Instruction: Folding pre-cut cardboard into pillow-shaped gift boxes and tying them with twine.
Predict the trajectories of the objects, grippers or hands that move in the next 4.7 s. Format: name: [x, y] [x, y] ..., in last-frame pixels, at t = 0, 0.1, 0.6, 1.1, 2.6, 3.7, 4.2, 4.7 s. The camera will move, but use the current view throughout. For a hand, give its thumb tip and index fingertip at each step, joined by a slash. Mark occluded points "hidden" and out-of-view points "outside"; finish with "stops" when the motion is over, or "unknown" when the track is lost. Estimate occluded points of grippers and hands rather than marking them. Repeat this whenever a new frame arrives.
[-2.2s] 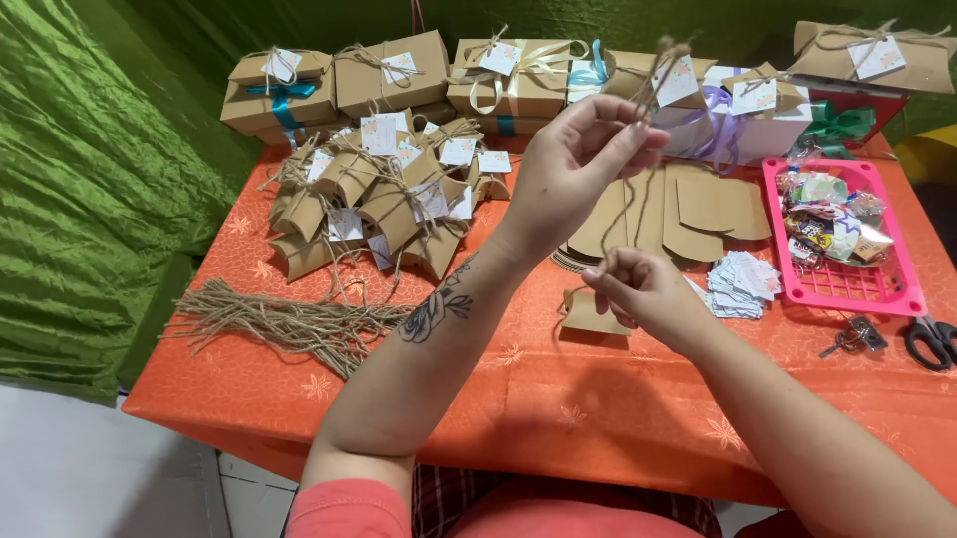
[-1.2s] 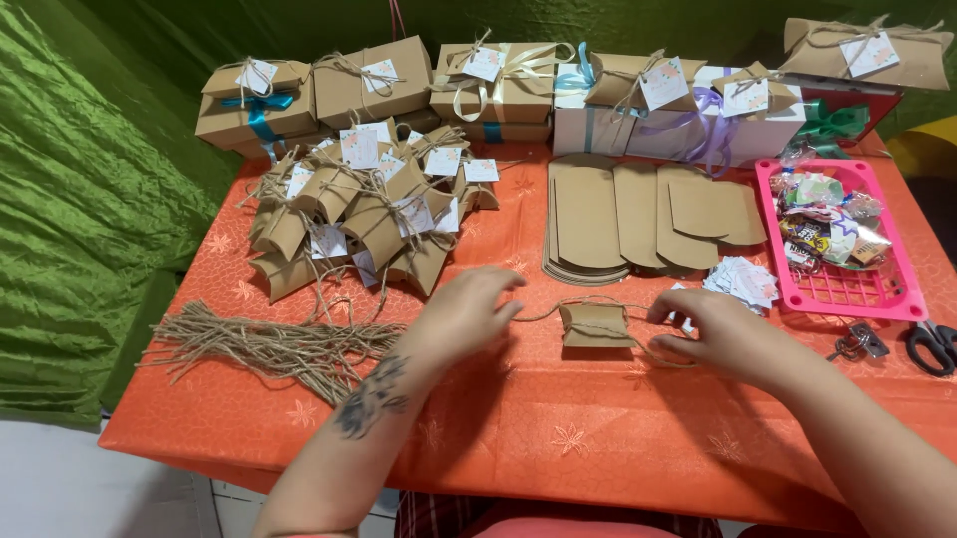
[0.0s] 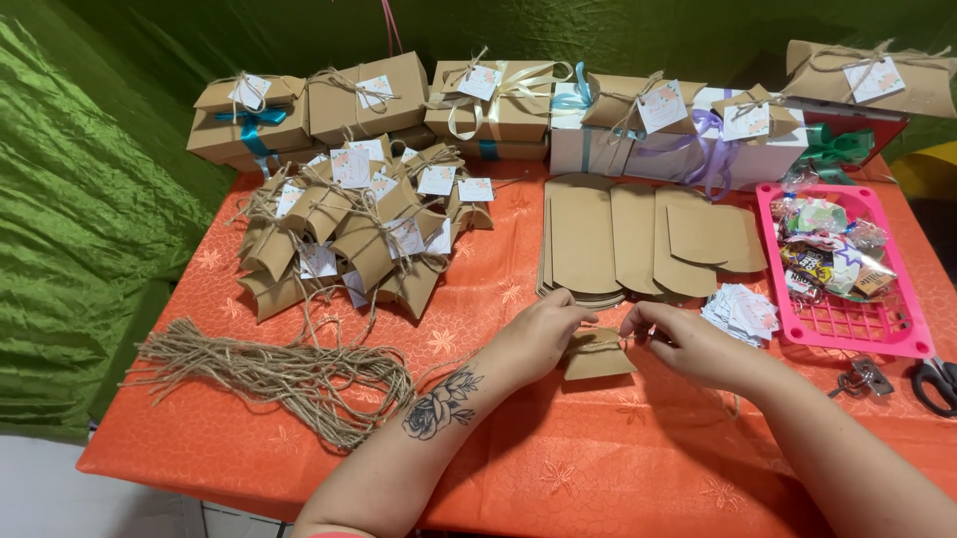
small kraft pillow box: [595, 354] [596, 355] [607, 360] [612, 367] [627, 308] [624, 309] [626, 266] [566, 357]
length of jute twine: [598, 345] [599, 346] [605, 349] [611, 358] [626, 293] [627, 297] [625, 260] [607, 354]
left hand: [571, 324]/[594, 327] [572, 327]/[596, 327] [571, 350]/[581, 349] [582, 380]/[585, 352] [597, 323]/[605, 326] [595, 320]/[603, 318] [624, 378]/[610, 224] [577, 388]/[560, 326]
right hand: [650, 340]/[629, 333] [641, 345]/[621, 336] [634, 342]/[613, 331] [642, 351]/[633, 347] [652, 309]/[633, 302] [637, 335]/[645, 356] [655, 278]/[685, 304] [659, 348]/[653, 346]

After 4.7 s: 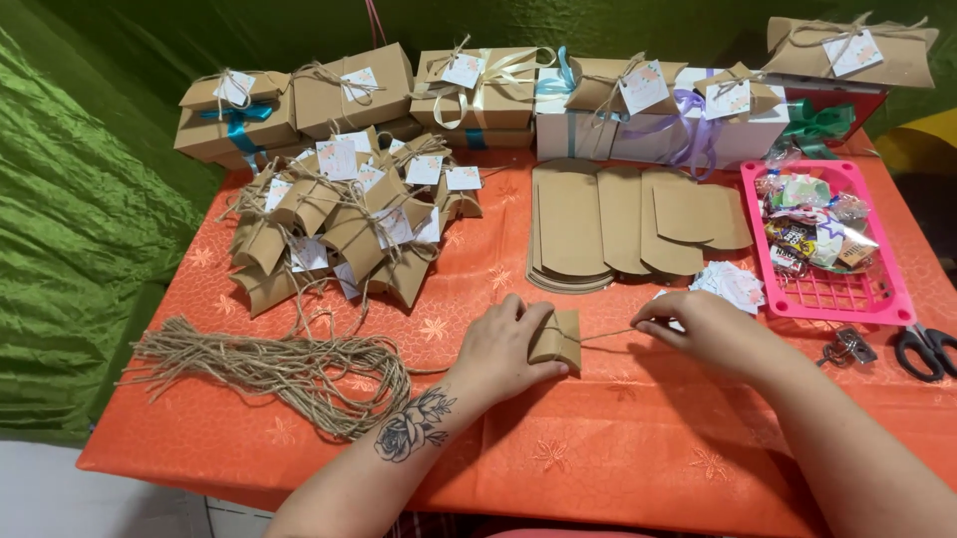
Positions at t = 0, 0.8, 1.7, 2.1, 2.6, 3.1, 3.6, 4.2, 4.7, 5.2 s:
small kraft pillow box: [555, 341] [565, 338] [534, 324] stops
length of jute twine: [595, 336] [612, 328] [620, 315] [616, 314] [617, 312] [621, 317] [621, 304] stops
small white gift tag: [662, 306] [662, 306] [654, 308] [647, 312] [645, 320] [669, 299] [661, 310] [656, 315] [653, 314] [626, 311]
left hand: [566, 371]/[549, 311] [593, 375]/[559, 294] [609, 290]/[618, 279] [605, 285]/[612, 274] [603, 279]/[611, 273] [614, 288]/[621, 278] [627, 299]/[634, 285] [629, 303]/[636, 293] stops
right hand: [645, 328]/[639, 327] [701, 280]/[680, 274] [653, 324]/[664, 295] [650, 338]/[646, 306] [643, 341]/[639, 315] [667, 289]/[659, 262] [660, 300]/[651, 277] [652, 306]/[644, 283] [653, 301]/[646, 288] [638, 301]/[637, 288]

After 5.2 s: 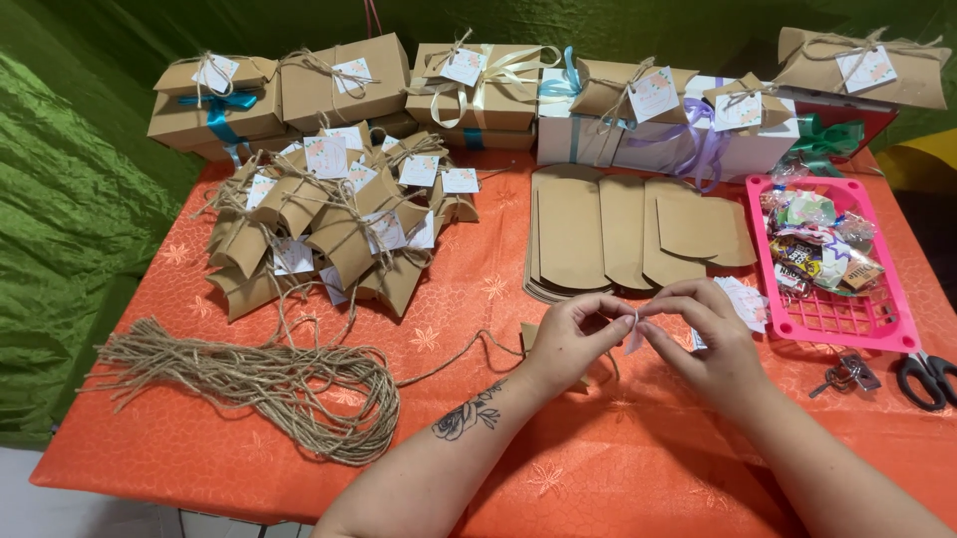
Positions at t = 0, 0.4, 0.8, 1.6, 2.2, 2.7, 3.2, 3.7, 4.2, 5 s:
small kraft pillow box: [532, 341] [532, 341] [532, 341] [532, 341] [560, 374] [558, 361] stops
length of jute twine: [621, 321] [623, 320] [628, 311] [646, 311] [642, 319] [571, 347] [569, 343] [590, 312] [601, 301] [569, 309]
small white gift tag: [634, 335] [634, 335] [641, 335] [635, 340] [604, 356] stops
left hand: [630, 321]/[636, 312] [635, 323]/[638, 312] [631, 323]/[628, 320] [606, 332]/[601, 337] [584, 349]/[574, 346] [496, 332]/[476, 346] [507, 320]/[504, 325] [590, 310]/[592, 305] [585, 313]/[595, 301] [542, 314]/[561, 308]
right hand: [644, 321]/[644, 308] [646, 322]/[641, 320] [649, 321]/[643, 322] [722, 281]/[725, 287] [745, 268]/[747, 273] [643, 322]/[645, 313] [628, 339]/[619, 325] [590, 329]/[578, 315] [570, 338]/[564, 326] [575, 303]/[563, 314]

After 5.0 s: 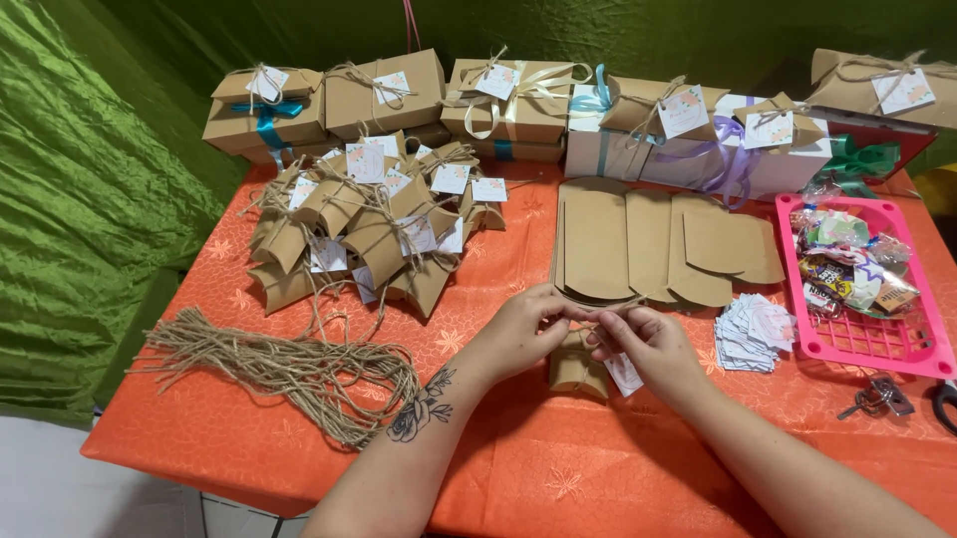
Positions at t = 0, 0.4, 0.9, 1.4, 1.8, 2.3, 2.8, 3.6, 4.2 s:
small kraft pillow box: [579, 369] [579, 369] [579, 369] [579, 369] [579, 356] [592, 351] [596, 355] [590, 359] [589, 359]
length of jute twine: [592, 317] [598, 319] [580, 328] [587, 329] [587, 343] [598, 345] stops
small white gift tag: [625, 374] [625, 374] [625, 374] [625, 374] [625, 374] [625, 374] [630, 347] [632, 369] [625, 362]
left hand: [565, 320]/[584, 315] [580, 342]/[588, 326] [576, 332]/[578, 332] [583, 340]/[583, 323] [572, 362]/[565, 333] [572, 369]/[573, 336] [580, 359]/[580, 338] [572, 335]/[582, 336] [588, 369]/[578, 347]
right hand: [599, 311]/[586, 322] [599, 310]/[589, 317] [587, 346]/[598, 345] [609, 322]/[608, 332] [638, 341]/[611, 328] [656, 347]/[631, 345] [642, 338]/[623, 330] [650, 357]/[616, 333] [653, 343]/[657, 365]

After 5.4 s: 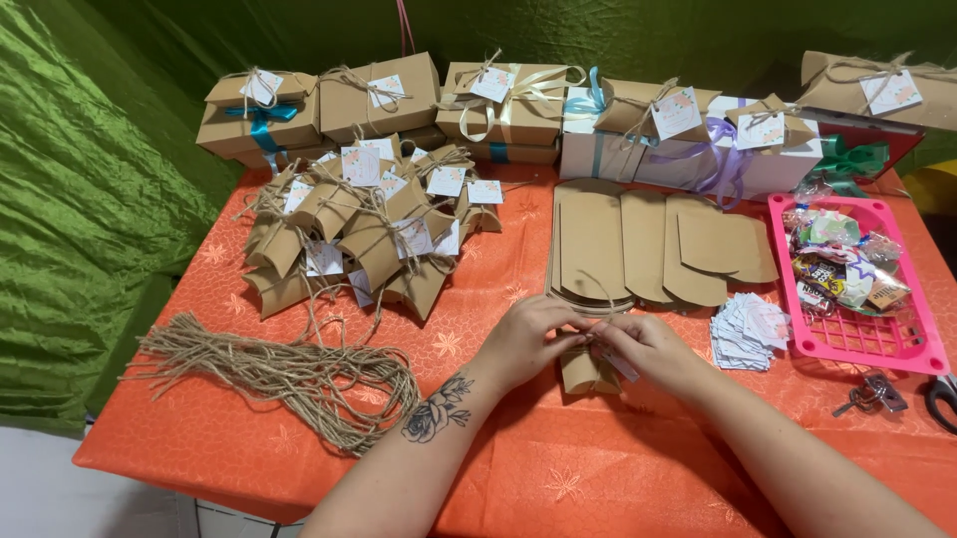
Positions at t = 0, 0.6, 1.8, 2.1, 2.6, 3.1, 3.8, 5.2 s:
small kraft pillow box: [589, 369] [589, 369] [585, 365] [582, 363] [571, 355] [565, 356] [584, 319] [380, 200]
length of jute twine: [594, 321] [602, 335] [591, 331] [586, 340] [577, 343] [573, 347] [590, 317] [382, 196]
small white gift tag: [622, 365] [622, 365] [621, 357] hidden hidden hidden [614, 354] [394, 217]
left hand: [587, 337]/[587, 329] [593, 354]/[584, 348] [581, 344]/[585, 339] [568, 343]/[575, 333] [554, 323]/[561, 326] [556, 322]/[562, 316] [573, 335]/[563, 305] [354, 144]/[351, 136]
right hand: [596, 322]/[609, 359] [604, 321]/[597, 325] [593, 347]/[592, 340] [595, 352]/[604, 350] [591, 363]/[607, 360] [574, 387]/[595, 375] [606, 320]/[603, 306] [577, 364]/[567, 351]

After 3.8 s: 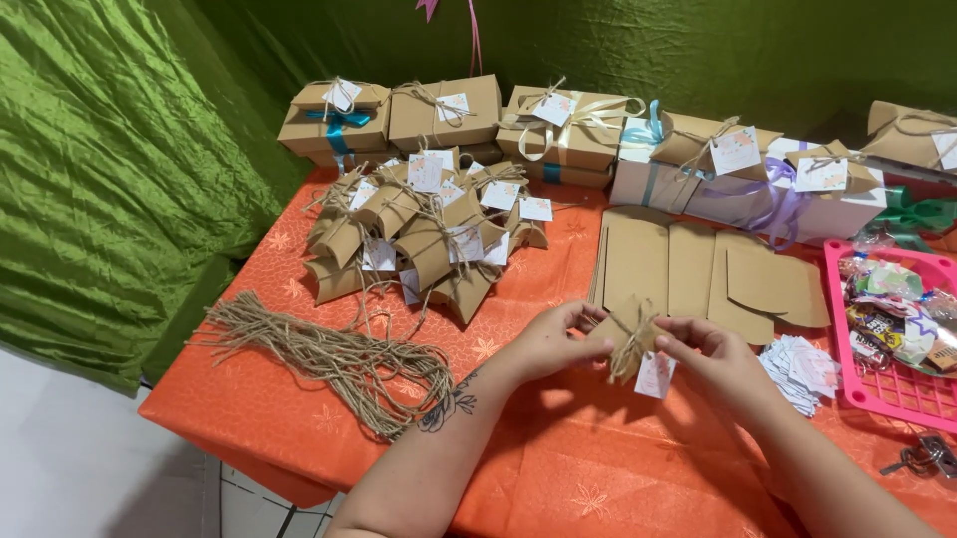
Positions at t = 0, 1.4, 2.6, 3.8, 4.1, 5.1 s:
small kraft pillow box: [628, 338] [445, 207] stops
length of jute twine: [634, 336] [447, 204] stops
small white gift tag: [655, 375] [455, 223] stops
pre-cut kraft pillow box blank: [757, 281] [757, 281] [756, 287] [649, 314] [654, 329] [629, 319]
left hand: [614, 353]/[606, 324] [427, 155]/[425, 147] [615, 310]/[623, 296] [664, 347]/[640, 279] [596, 281]/[652, 297] [610, 298]/[658, 308]
right hand: [648, 343]/[645, 330] [613, 384]/[604, 370] [786, 323]/[760, 287] [665, 332]/[666, 312] [693, 313]/[678, 303] [613, 361]/[627, 313]

